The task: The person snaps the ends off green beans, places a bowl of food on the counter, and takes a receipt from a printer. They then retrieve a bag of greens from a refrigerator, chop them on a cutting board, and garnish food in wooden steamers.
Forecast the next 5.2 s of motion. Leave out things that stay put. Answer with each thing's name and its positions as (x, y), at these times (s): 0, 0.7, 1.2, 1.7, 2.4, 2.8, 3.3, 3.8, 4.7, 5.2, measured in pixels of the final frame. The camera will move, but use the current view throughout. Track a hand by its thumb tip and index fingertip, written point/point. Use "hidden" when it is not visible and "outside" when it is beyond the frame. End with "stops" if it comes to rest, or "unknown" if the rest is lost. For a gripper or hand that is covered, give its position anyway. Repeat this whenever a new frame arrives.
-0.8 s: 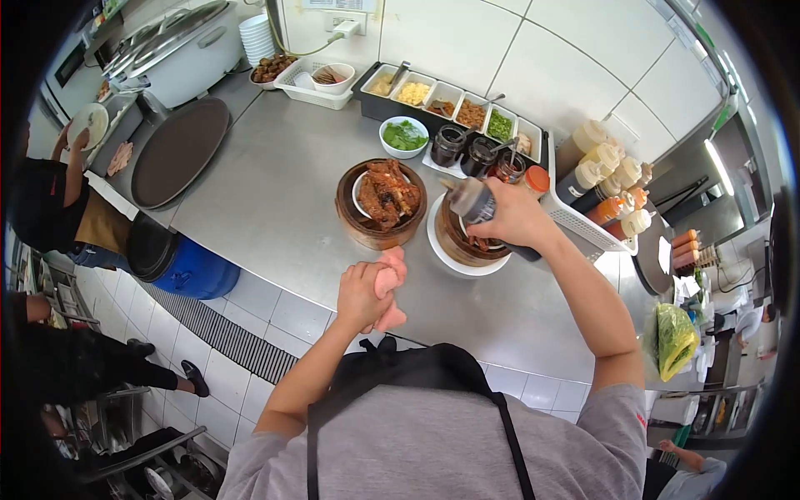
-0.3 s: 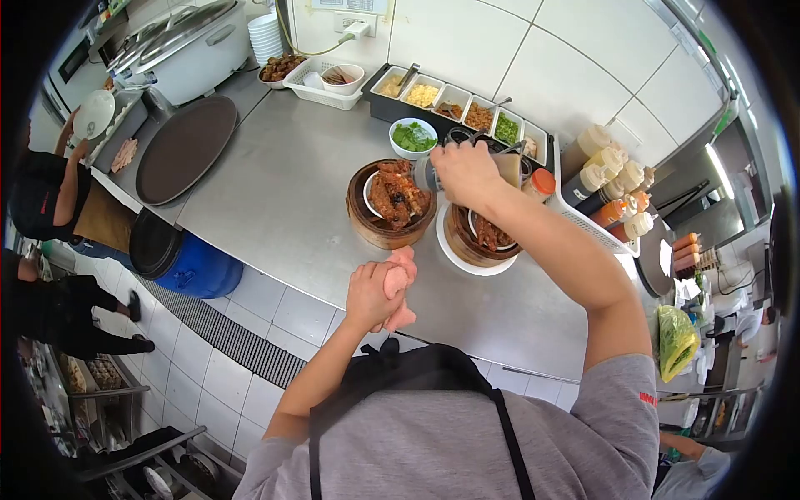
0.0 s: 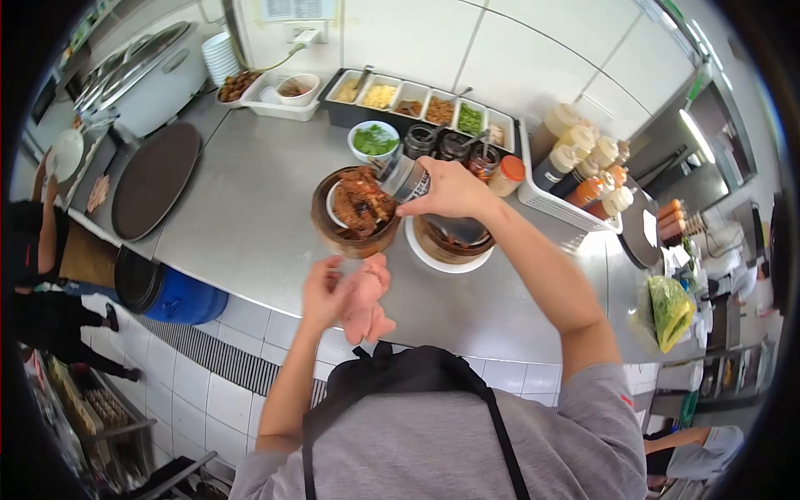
dark sauce squeeze bottle: (422, 190) (587, 179) (571, 182) stops
pink cloth: (366, 300) (362, 296) (362, 296) (371, 299) (417, 286) stops
metal spoon: hidden (489, 146) (489, 146) (501, 146) (508, 188) (506, 203) (498, 146) (514, 161) (409, 133) (508, 153)
left hand: (349, 274)/(338, 258) (319, 201)/(316, 211) (303, 214)/(304, 222) (360, 283)/(361, 282) (404, 280)/(405, 276) (342, 261)/(343, 263) (314, 209)/(316, 203) (312, 213)/(314, 209) (328, 199)/(325, 204) (326, 204)/(322, 212)
right hand: (412, 213)/(423, 177) (579, 178)/(603, 170) (532, 143)/(540, 138) (516, 136)/(517, 136) (537, 178)/(532, 180) (544, 188)/(536, 193) (505, 151)/(505, 156) (538, 167)/(533, 166) (445, 134)/(441, 130) (538, 159)/(531, 160)

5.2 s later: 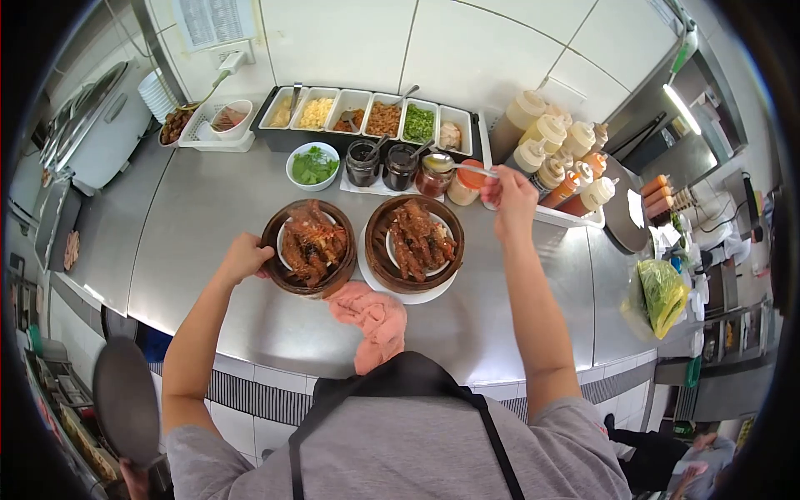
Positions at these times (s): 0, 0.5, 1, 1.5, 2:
wooden steamer with chicken feet: (309, 247) (296, 240) (424, 224) (413, 229) (477, 259)
wooden steamer with chicken feet: (415, 242) (415, 242) (415, 242) (415, 242) (448, 304)
white plate: (410, 260) (410, 260) (410, 260) (410, 260) (443, 315)
left hand: (268, 251)/(267, 259) (251, 237)/(250, 244) (375, 201)/(367, 209) (368, 191)/(357, 197) (434, 226)/(428, 244)
right hand: (496, 168)/(488, 170) (480, 167)/(500, 150) (554, 234)/(561, 227) (497, 246)/(493, 239) (539, 272)/(517, 262)

